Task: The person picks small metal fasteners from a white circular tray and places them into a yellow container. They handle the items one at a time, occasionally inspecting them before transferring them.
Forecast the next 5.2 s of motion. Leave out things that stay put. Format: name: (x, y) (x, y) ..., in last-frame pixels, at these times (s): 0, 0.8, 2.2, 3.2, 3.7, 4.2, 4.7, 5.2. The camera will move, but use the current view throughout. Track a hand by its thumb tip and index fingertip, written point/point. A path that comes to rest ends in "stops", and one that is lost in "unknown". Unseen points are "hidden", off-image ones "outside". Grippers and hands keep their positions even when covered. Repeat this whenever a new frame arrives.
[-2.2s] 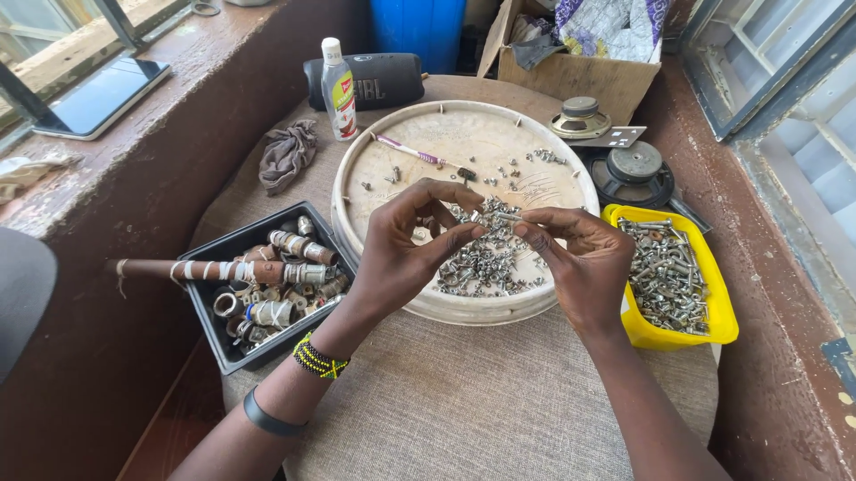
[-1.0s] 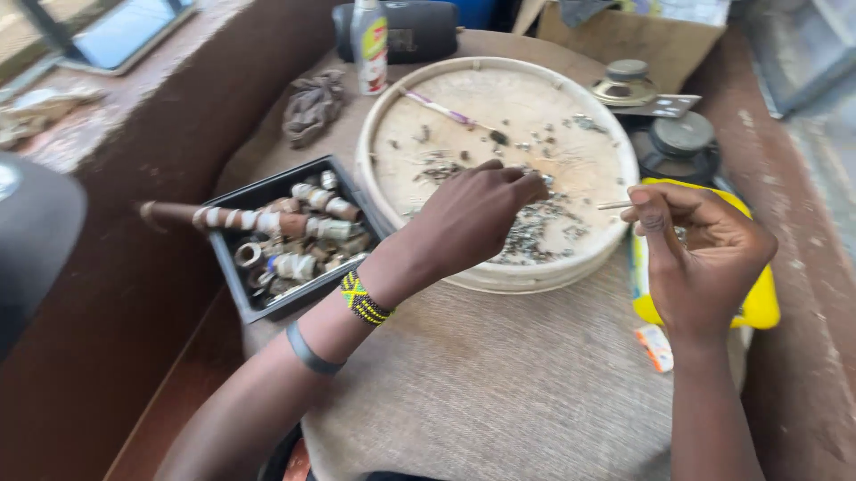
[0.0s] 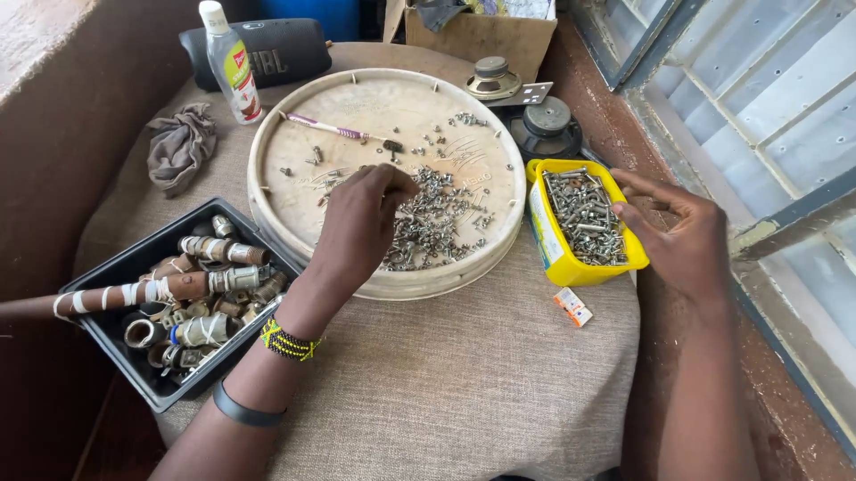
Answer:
left hand: (393, 197)/(414, 194) (414, 174)/(412, 170) (387, 220)/(406, 206) (424, 185)/(426, 182) (434, 187)/(429, 184) (439, 195)/(435, 191) (433, 196)/(431, 197) (439, 197)/(436, 202)
right hand: (614, 210)/(618, 173) (425, 190)/(422, 173) (600, 197)/(600, 190) (432, 196)/(434, 183) (441, 196)/(437, 186) (443, 199)/(439, 190) (442, 198)/(436, 191) (452, 201)/(443, 194)

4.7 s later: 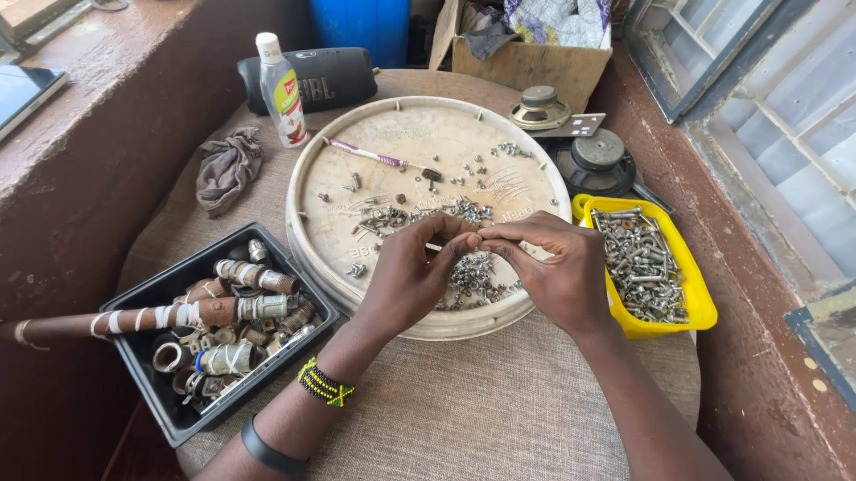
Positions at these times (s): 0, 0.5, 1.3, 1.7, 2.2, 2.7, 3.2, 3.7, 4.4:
silver bolt: (477, 239) (479, 243) (689, 226) hidden hidden hidden hidden hidden hidden
long silver bolt: hidden hidden hidden hidden (461, 242) (470, 225) (612, 210) (652, 252) hidden
left hand: (476, 237)/(472, 236) (482, 241)/(478, 243) (424, 253)/(453, 240) (419, 256)/(447, 239) (447, 242)/(448, 236) (465, 229)/(461, 219) (430, 259)/(444, 253) (436, 215)/(443, 212) (434, 217)/(431, 205)
right hand: (486, 241)/(479, 234) (497, 246)/(488, 238) (703, 234)/(712, 224) (571, 260)/(565, 236) (472, 257)/(459, 233) (483, 231)/(474, 220) (626, 218)/(618, 205) (675, 254)/(672, 234) (442, 285)/(434, 276)

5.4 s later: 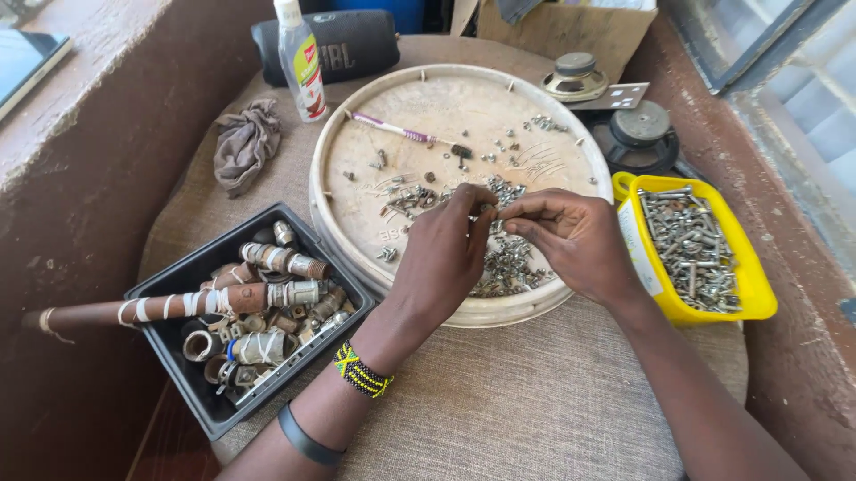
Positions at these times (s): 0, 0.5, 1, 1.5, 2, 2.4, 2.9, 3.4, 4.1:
small silver screw: (496, 219) (497, 221) (501, 216) (518, 208) (580, 210) (746, 237) hidden hidden hidden
small silver screw: hidden hidden hidden hidden hidden hidden hidden (512, 200) (716, 232)
left hand: (487, 216)/(492, 201) (492, 225)/(496, 211) (495, 224)/(503, 209) (495, 205)/(500, 209) (509, 209)/(505, 204) (505, 207)/(498, 205) (478, 195)/(492, 180) (497, 201)/(517, 179) (459, 255)/(501, 258)
right hand: (508, 224)/(502, 214) (506, 225)/(505, 209) (514, 216)/(513, 199) (525, 204)/(521, 194) (580, 218)/(589, 189) (749, 260)/(757, 222) (718, 241)/(712, 228) (527, 211)/(529, 199) (726, 236)/(741, 221)

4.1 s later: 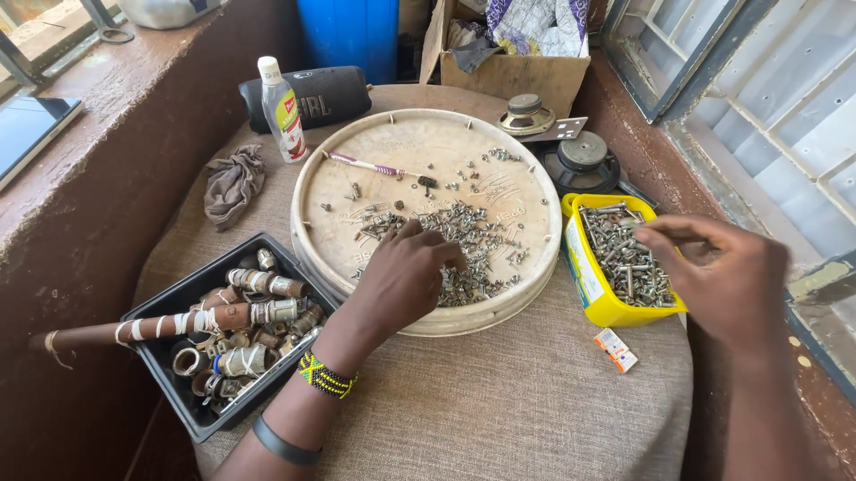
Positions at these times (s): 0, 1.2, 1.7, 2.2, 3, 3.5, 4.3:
short silver bolt: hidden hidden (483, 233) (479, 232) (673, 267) hidden hidden
short silver bolt: hidden hidden hidden hidden hidden (469, 226) (662, 266)
left hand: (423, 268)/(460, 269) (439, 279)/(448, 272) (460, 244)/(467, 235) (469, 227)/(459, 218) (434, 202)/(439, 202) (465, 233)/(460, 205) (373, 253)/(408, 246)
right hand: (640, 236)/(651, 223) (476, 250)/(481, 239) (485, 237)/(476, 218) (491, 241)/(485, 225) (681, 271)/(673, 249) (505, 254)/(507, 225) (675, 271)/(678, 261)

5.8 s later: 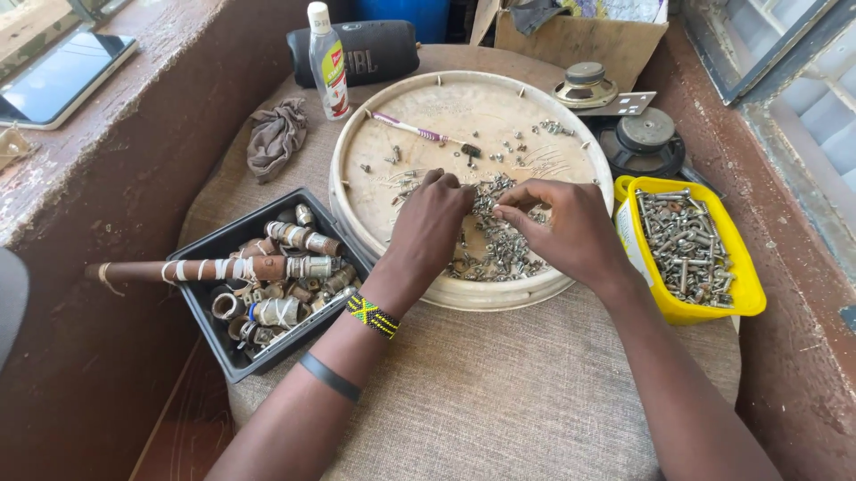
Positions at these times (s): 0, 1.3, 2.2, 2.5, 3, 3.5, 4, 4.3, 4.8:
dark metal screw: hidden hidden (549, 238) (643, 248) hidden hidden hidden hidden hidden
left hand: (454, 207)/(465, 206) (510, 206)/(506, 198) (544, 244)/(549, 228) (536, 225)/(546, 220) (540, 228)/(544, 213) (535, 245)/(545, 196) (552, 294)/(556, 280) (493, 223)/(508, 202) (419, 233)/(418, 218)
right hand: (500, 212)/(500, 204) (674, 231)/(670, 225) (567, 251)/(561, 245) (660, 258)/(657, 249) (666, 250)/(657, 235) (554, 259)/(539, 228) (705, 267)/(718, 234) (709, 261)/(705, 228) (447, 186)/(431, 176)

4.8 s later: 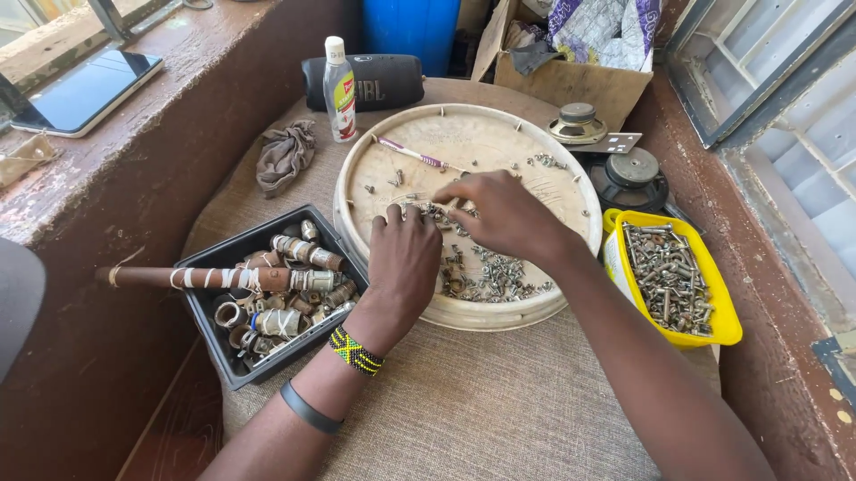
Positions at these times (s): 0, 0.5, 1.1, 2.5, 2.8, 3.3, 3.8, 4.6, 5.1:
left hand: (420, 253)/(420, 238) (411, 249)/(416, 235) (444, 244)/(463, 224) (509, 223)/(496, 229) (500, 225)/(488, 217) (481, 230)/(488, 222) (441, 210)/(452, 201) (499, 233)/(492, 229) (497, 220)/(502, 213)
right hand: (450, 210)/(436, 200) (460, 227)/(449, 224) (501, 255)/(489, 233) (506, 219)/(506, 213) (505, 220)/(504, 218) (510, 220)/(516, 214) (466, 223)/(458, 219) (509, 237)/(499, 224) (513, 227)/(508, 209)

